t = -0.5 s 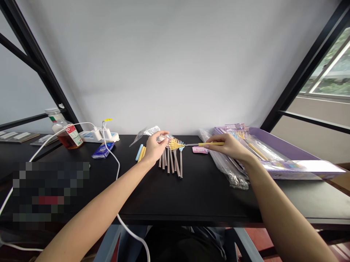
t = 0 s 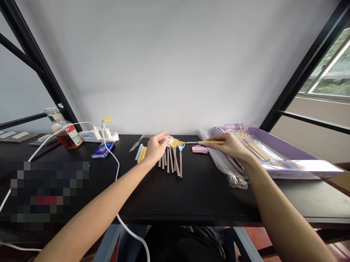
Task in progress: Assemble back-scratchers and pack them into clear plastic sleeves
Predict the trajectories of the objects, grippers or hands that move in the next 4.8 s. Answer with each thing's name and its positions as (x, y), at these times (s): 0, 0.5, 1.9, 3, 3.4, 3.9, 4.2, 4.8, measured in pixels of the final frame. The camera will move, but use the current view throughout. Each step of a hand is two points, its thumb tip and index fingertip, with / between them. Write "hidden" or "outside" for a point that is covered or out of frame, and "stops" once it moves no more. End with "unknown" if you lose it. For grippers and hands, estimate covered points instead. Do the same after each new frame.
yellow back-scratcher: (196, 143) hidden (182, 143) (177, 143) (171, 140) (167, 138) stops
clear plastic sleeve: (148, 138) (145, 138) (168, 140) (171, 143) (166, 138) (163, 134) (162, 134) (161, 132)
left hand: (170, 139)/(169, 132) (167, 136)/(169, 132) (179, 142)/(180, 132) (179, 137)/(178, 134) (178, 139)/(179, 134) (174, 136)/(175, 131) (176, 137)/(176, 133) (176, 137)/(177, 136)

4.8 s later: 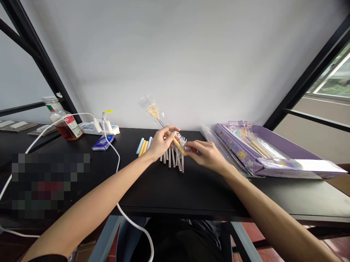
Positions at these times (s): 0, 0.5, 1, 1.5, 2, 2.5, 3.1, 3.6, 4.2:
yellow back-scratcher: (168, 132) (166, 133) (164, 142) (167, 142) (167, 142) (167, 143) (168, 145) (168, 136) (164, 132)
clear plastic sleeve: (164, 126) (165, 131) (165, 142) (167, 143) (168, 143) (168, 143) (169, 145) (167, 134) (165, 132)
left hand: (179, 132)/(180, 130) (165, 120)/(152, 114) (159, 124)/(161, 128) (162, 126)/(164, 131) (163, 125)/(164, 131) (162, 128)/(164, 132) (164, 128)/(165, 132) (161, 120)/(164, 126) (170, 130)/(158, 119)
right hand: (185, 153)/(183, 147) (181, 155)/(182, 155) (180, 165)/(182, 160) (181, 170)/(183, 163) (179, 168)/(177, 163) (179, 168)/(171, 162) (177, 168)/(170, 164) (183, 156)/(181, 149) (192, 152)/(189, 145)

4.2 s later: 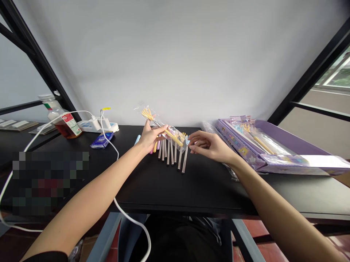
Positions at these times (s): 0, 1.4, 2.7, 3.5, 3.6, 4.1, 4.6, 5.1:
yellow back-scratcher: (163, 129) (165, 130) (170, 131) (183, 152) (184, 154) (189, 166) (187, 172) (190, 177)
clear plastic sleeve: (163, 128) (165, 129) (169, 129) (185, 152) (187, 155) (193, 168) (190, 175) (194, 181)
left hand: (169, 126)/(156, 115) (170, 127)/(160, 118) (178, 130)/(166, 118) (187, 149)/(174, 119) (190, 152)/(183, 124) (197, 166)/(194, 153) (194, 174)/(191, 156) (192, 149)/(193, 146)
right hand: (191, 148)/(189, 142) (190, 148)/(191, 145) (190, 146)/(195, 145) (205, 137)/(205, 138) (207, 141)/(203, 139) (202, 144)/(197, 139) (201, 148)/(196, 140) (200, 148)/(196, 141)

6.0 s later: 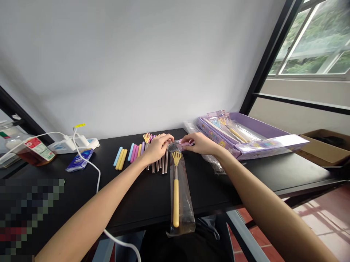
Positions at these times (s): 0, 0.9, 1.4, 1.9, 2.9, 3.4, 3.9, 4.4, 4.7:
yellow back-scratcher: (176, 183) (176, 184) (176, 184) (176, 184) (176, 185) (176, 185) (178, 186) (181, 187) (182, 157)
clear plastic sleeve: (180, 184) (180, 185) (180, 186) (180, 186) (180, 185) (181, 186) (182, 187) (185, 187) (184, 157)
pink label card: (182, 143) (172, 139) (174, 138) (173, 139) (171, 144) (171, 146) (171, 150) (170, 146) (155, 126)
left hand: (169, 142)/(175, 144) (174, 138)/(172, 139) (173, 136)/(174, 138) (172, 136)/(175, 137) (170, 135)/(171, 137) (174, 144)/(171, 137) (174, 156)/(176, 135) (175, 154)/(177, 133) (166, 133)/(155, 117)
right hand: (184, 147)/(181, 146) (178, 139)/(175, 139) (182, 136)/(178, 137) (181, 137)/(176, 137) (178, 143)/(172, 144) (177, 145)/(179, 144) (178, 152)/(179, 152) (179, 144)/(179, 142) (175, 147)/(184, 156)

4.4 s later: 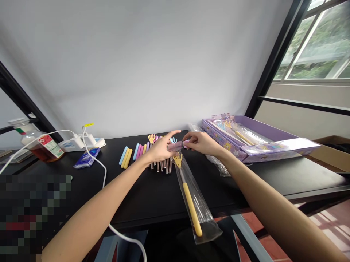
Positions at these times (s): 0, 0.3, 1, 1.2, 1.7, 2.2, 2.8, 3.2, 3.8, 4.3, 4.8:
yellow back-scratcher: (185, 187) (187, 157) (180, 142) (196, 120) (237, 130) (238, 134) stops
clear plastic sleeve: (190, 188) (189, 157) (179, 142) (196, 119) (235, 129) (237, 133) stops
pink label card: (175, 146) (160, 127) (148, 118) (170, 81) (217, 110) (219, 116) (216, 117) stops
blue claw on metal rod: (171, 157) (171, 157) (171, 157) (171, 157) (171, 157) (171, 157) (171, 157) (178, 154) (177, 149) (176, 148) (175, 145)
light blue handle: (136, 151) (136, 151) (136, 151) (136, 151) (136, 151) (136, 151) hidden hidden hidden (137, 149) (139, 141)
left hand: (180, 154)/(181, 133) (171, 133)/(160, 118) (173, 129)/(169, 130) (184, 125)/(183, 126) (234, 141)/(232, 133) (235, 142)/(234, 135) (162, 139)/(160, 143) (141, 143)/(141, 148) (134, 152)/(136, 150) (135, 149)/(137, 142) (142, 145)/(140, 135)
right hand: (183, 144)/(183, 143) (180, 146)/(189, 156) (181, 149)/(184, 151) (196, 124)/(196, 124) (239, 128)/(241, 118) (239, 131)/(234, 127) (178, 141)/(177, 142) (177, 156)/(177, 152) (175, 149)/(175, 151) (169, 144)/(173, 149) (170, 143)/(172, 146)

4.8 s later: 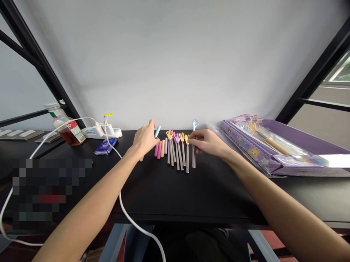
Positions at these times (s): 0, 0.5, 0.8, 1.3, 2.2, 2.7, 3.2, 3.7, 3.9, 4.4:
blue claw on metal rod: (194, 143) (210, 115) (213, 116) (217, 125) (202, 127) (206, 138) (203, 142) (202, 145) (200, 144) (195, 138)
light blue handle: (155, 135) (174, 138) (176, 141) (172, 141) (167, 134) (171, 139) (173, 143) (175, 147) (174, 146) (172, 144)
left hand: (158, 140)/(156, 129) (177, 144)/(181, 142) (184, 140)/(185, 143) (181, 140)/(182, 140) (176, 136)/(175, 135) (179, 142)/(179, 138) (182, 144)/(179, 143) (186, 148)/(181, 146) (186, 147)/(181, 145) (184, 144)/(182, 137)
right hand: (188, 141)/(190, 144) (204, 117)/(217, 110) (207, 118)/(214, 114) (205, 130)/(215, 126) (224, 107)/(221, 120) (215, 117)/(218, 135) (208, 125)/(212, 139) (204, 127)/(207, 142) (203, 126)/(204, 141) (194, 140)/(195, 141)

